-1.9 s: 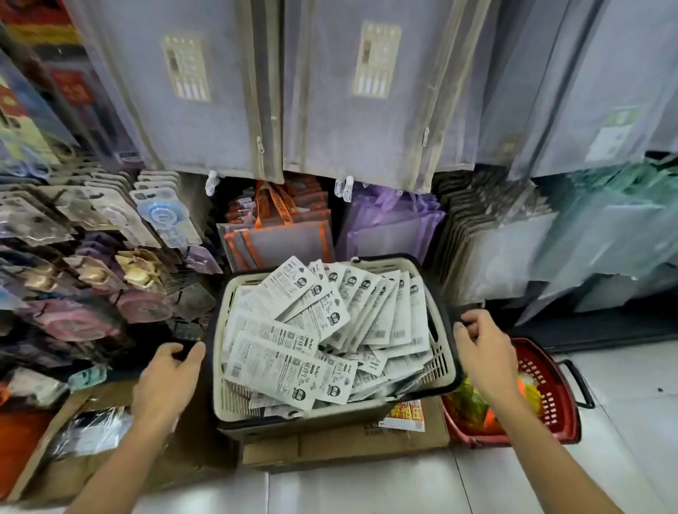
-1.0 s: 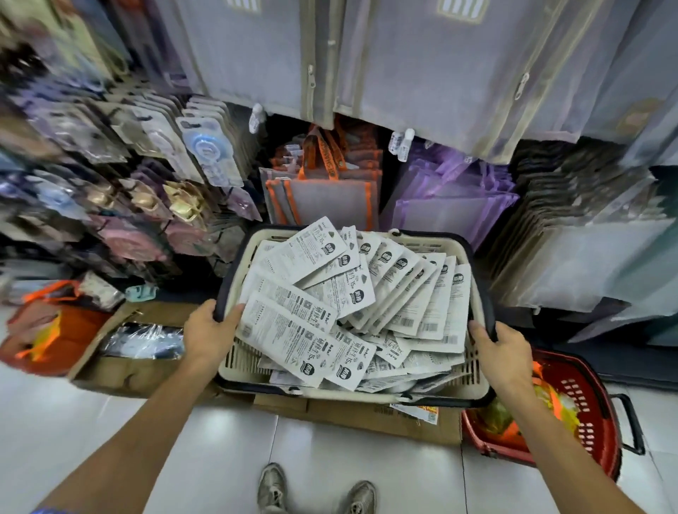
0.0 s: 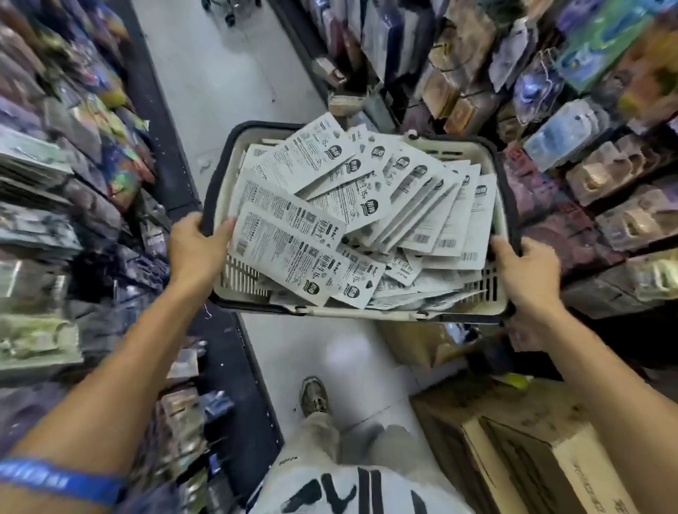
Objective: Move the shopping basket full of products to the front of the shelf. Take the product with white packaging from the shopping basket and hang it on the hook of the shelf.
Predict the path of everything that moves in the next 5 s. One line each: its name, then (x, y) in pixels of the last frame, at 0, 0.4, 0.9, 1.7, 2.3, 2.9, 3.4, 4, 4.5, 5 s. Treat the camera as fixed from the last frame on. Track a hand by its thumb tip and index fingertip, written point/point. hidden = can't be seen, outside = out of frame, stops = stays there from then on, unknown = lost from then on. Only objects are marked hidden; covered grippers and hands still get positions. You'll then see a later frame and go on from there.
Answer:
beige shopping basket: (358, 223) (268, 75) outside outside outside outside outside outside stops
left hand: (229, 214)/(224, 217) (163, 78)/(158, 89) outside outside outside outside outside outside/(172, 8) outside outside
right hand: (491, 229)/(498, 259) (363, 63)/(374, 84) outside outside outside outside outside outside outside outside

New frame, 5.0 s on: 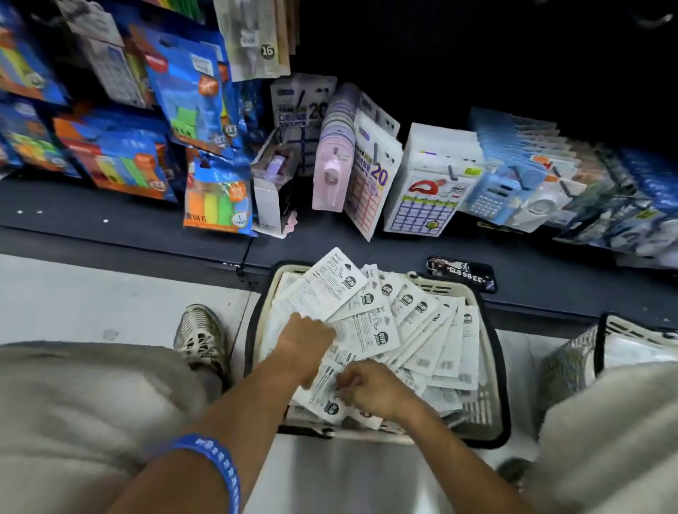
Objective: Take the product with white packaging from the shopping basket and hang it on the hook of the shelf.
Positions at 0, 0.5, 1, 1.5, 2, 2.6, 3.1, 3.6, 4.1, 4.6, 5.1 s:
white correction tape pack: hidden hidden hidden (341, 330) (339, 321) (361, 298) (356, 273) (338, 73) outside outside outside
white correction tape pack: hidden hidden (356, 259) (278, 240) (294, 256) (331, 276) (311, 271) outside outside outside outside
left hand: (304, 382)/(322, 339) (333, 314)/(326, 278) (343, 256)/(338, 241) (290, 244)/(278, 230) (299, 272)/(316, 257) (351, 312)/(349, 300) (329, 289)/(325, 277) (191, 19)/(199, 1) outside outside (202, 6)/(211, 30)
right hand: (344, 393)/(339, 390) (337, 308)/(343, 328) (323, 283)/(336, 262) (366, 318)/(388, 317) (360, 294)/(354, 291) (383, 260)/(372, 270) (353, 312)/(365, 300) (350, 136)/(351, 122) (304, 73)/(288, 40) (294, 43)/(283, 34) (208, 48)/(218, 44)

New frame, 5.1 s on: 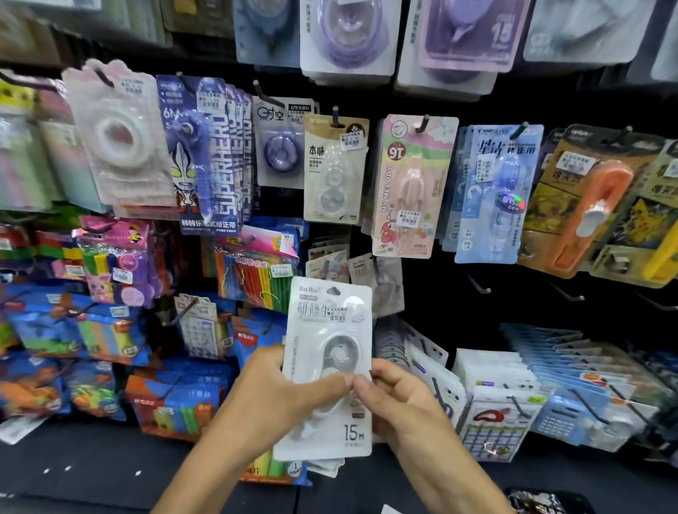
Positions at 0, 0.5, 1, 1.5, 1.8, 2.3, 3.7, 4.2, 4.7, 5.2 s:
white correction tape pack: (326, 368) (393, 344) (387, 333) (378, 283) hidden hidden hidden hidden hidden hidden
white correction tape pack: hidden (294, 353) (304, 344) (342, 336) (389, 334) (393, 344) hidden hidden hidden hidden
white correction tape pack: hidden hidden hidden (298, 378) (311, 333) (288, 320) (365, 288) stops
left hand: (359, 381)/(344, 371) (302, 350)/(315, 322) (306, 344)/(279, 271) (338, 334)/(315, 283) (320, 327)/(282, 266) (288, 318)/(260, 263) outside/(375, 473) outside outside outside
right hand: (347, 392)/(343, 373) (412, 346)/(409, 325) (408, 345)/(402, 322) (366, 350)/(370, 334) (407, 352)/(411, 346) (409, 361)/(406, 328) outside/(415, 502) outside outside outside

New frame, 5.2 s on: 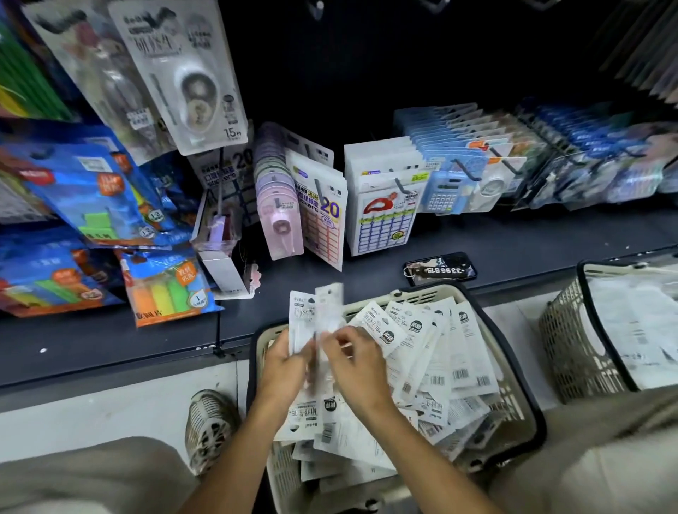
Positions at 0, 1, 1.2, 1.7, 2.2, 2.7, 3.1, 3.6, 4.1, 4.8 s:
white correction tape pack: (329, 334) (316, 362) (313, 356) hidden hidden hidden hidden hidden hidden outside
white correction tape pack: hidden (366, 338) (356, 357) (332, 377) (312, 351) (253, 303) (111, 186) outside outside (133, 115)
white correction tape pack: hidden hidden hidden (381, 346) (339, 388) (319, 335) (236, 172) (178, 119) (151, 75) hidden
left hand: (313, 333)/(316, 328) (327, 373)/(295, 315) (326, 363)/(337, 341) (337, 380)/(319, 326) (332, 354)/(336, 349) (327, 303)/(312, 292) (171, 133)/(149, 99) outside outside outside
right hand: (328, 335)/(329, 349) (362, 356)/(362, 344) (352, 343)/(354, 322) (379, 362)/(389, 364) (326, 370)/(328, 389) (325, 340)/(330, 317) (246, 219)/(269, 177) (228, 142)/(189, 100) (174, 151)/(184, 79) (133, 142)/(175, 147)

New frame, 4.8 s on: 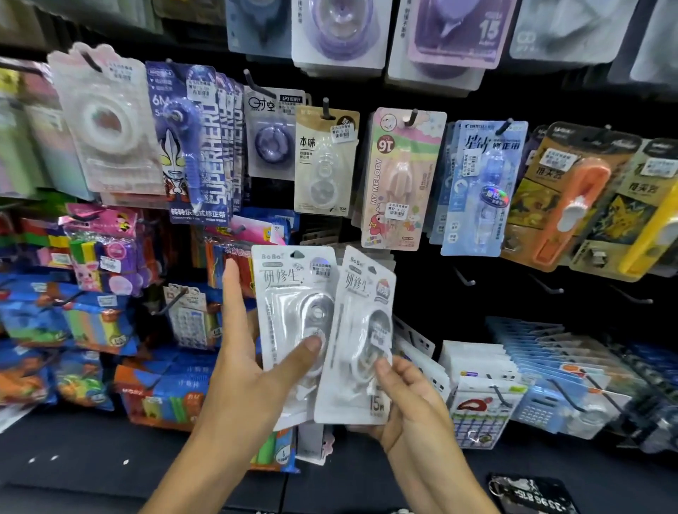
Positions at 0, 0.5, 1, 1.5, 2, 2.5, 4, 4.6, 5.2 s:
white correction tape pack: hidden hidden (296, 345) (292, 317) (337, 334) (359, 324) (350, 277) stops
white correction tape pack: (297, 331) (290, 314) (345, 296) (366, 314) (371, 266) hidden hidden hidden hidden
white correction tape pack: (358, 337) (374, 329) hidden hidden hidden hidden hidden hidden hidden
left hand: (324, 337)/(241, 256) (298, 331)/(267, 279) (310, 307)/(313, 293) (276, 301)/(288, 285) (324, 314)/(338, 301) (323, 289)/(325, 257) outside outside outside/(411, 506)
right hand: (366, 364)/(367, 355) (381, 337)/(391, 318) (350, 338)/(371, 304) (375, 347)/(384, 305) (344, 344)/(367, 307) (361, 310)/(365, 281) outside outside outside

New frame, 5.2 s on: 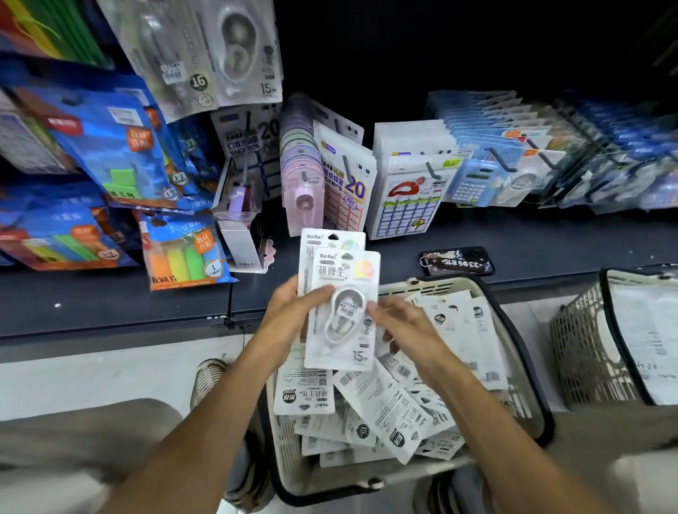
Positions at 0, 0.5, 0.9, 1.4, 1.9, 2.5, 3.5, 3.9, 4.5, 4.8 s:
stack of white correction tape packs: (341, 305) (310, 323) (342, 309) (347, 315) (288, 283) (302, 292) (296, 274) (279, 243) outside (37, 52)
white correction tape pack: hidden hidden hidden hidden (302, 371) (319, 330) (419, 297) (358, 235) (218, 44) (206, 23)
left hand: (340, 296)/(335, 282) (319, 313)/(303, 297) (352, 331)/(352, 322) (357, 321)/(347, 295) (308, 294)/(283, 270) (329, 306)/(333, 312) (315, 266)/(304, 247) (313, 235)/(304, 212) outside (17, 13)/outside
right hand: (366, 305)/(363, 310) (391, 399)/(383, 374) (358, 347)/(357, 325) (387, 290)/(351, 298) (313, 384)/(295, 377) (343, 266)/(346, 271) (397, 224)/(393, 231) (368, 131)/(369, 145) (210, 45)/outside (223, 50)/(242, 27)

